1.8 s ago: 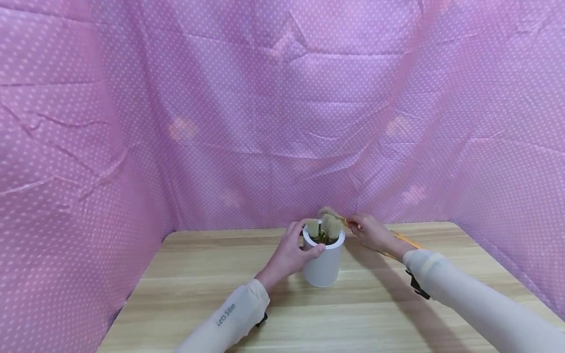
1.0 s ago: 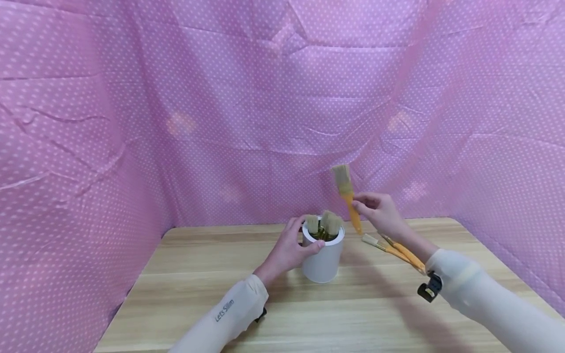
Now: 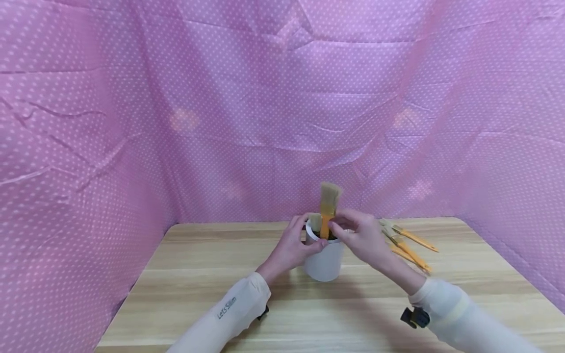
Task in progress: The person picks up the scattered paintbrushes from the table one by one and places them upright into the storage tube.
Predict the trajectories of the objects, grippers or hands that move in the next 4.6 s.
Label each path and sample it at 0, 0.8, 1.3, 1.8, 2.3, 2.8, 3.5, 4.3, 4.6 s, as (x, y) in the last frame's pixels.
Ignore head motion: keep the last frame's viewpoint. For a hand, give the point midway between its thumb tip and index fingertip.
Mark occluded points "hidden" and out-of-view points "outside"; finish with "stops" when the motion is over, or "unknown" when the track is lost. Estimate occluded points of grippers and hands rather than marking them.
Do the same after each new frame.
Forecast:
wide paintbrush with orange handle: (327, 218) (315, 228) hidden hidden hidden hidden hidden hidden hidden
medium paintbrush with orange handle: (410, 236) (410, 236) (410, 236) (410, 236) (410, 236) (406, 233) (405, 234) (404, 223) (395, 215)
right hand: (325, 222) (318, 224) (359, 211) (381, 232) (402, 236) (413, 236) (405, 236) (402, 229) (394, 223)

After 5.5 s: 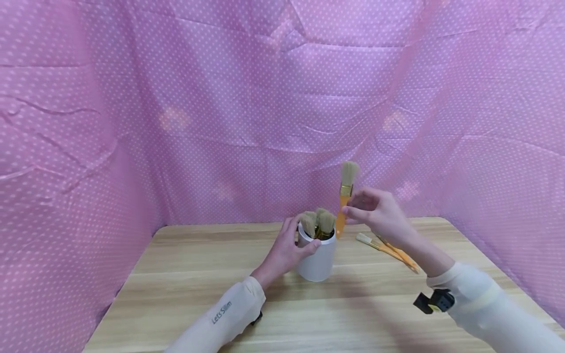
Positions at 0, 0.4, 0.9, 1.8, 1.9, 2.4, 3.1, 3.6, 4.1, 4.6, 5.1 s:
medium paintbrush with orange handle: (345, 199) (326, 212) (318, 230) stops
narrow paintbrush with orange handle: (395, 250) (395, 250) (395, 250) (395, 250) (395, 250) (395, 250) (393, 247) (396, 249) (392, 238) (376, 226) (359, 219)
right hand: (340, 210) (323, 220) (321, 227) (379, 233) (385, 238) (395, 250) (391, 246) (392, 248) (387, 239) (372, 228) (357, 224)

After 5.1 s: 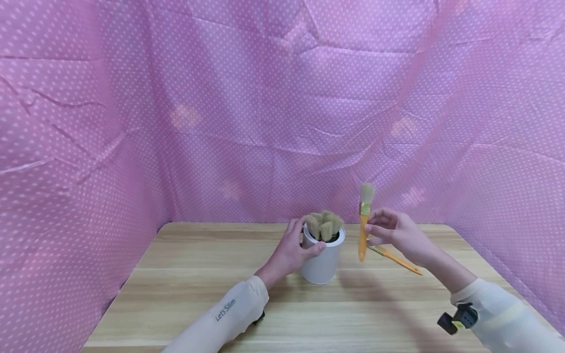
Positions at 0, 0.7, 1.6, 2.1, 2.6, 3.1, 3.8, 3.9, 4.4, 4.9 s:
narrow paintbrush with orange handle: (364, 222) (349, 211) (335, 224) (324, 233) stops
right hand: (362, 226) (345, 215) (333, 229) (330, 231) (344, 226) (379, 235) (388, 248) (387, 249) (383, 253) (381, 253)

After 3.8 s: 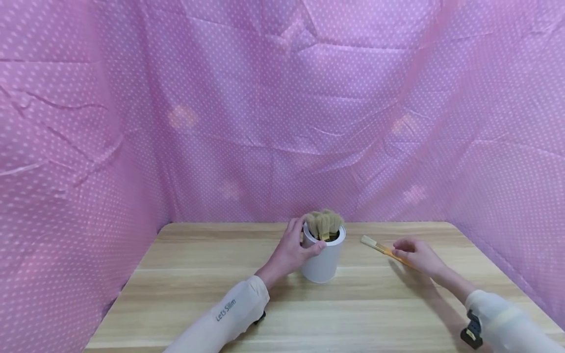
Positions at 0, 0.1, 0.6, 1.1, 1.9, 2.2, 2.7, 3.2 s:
narrow paintbrush with orange handle: (390, 254) (390, 254) (390, 256) (391, 256) (391, 258) (389, 258) (379, 240) (363, 216)
right hand: (389, 248) (388, 249) (384, 253) (383, 253) (384, 256) (382, 256) (372, 237) (360, 218)

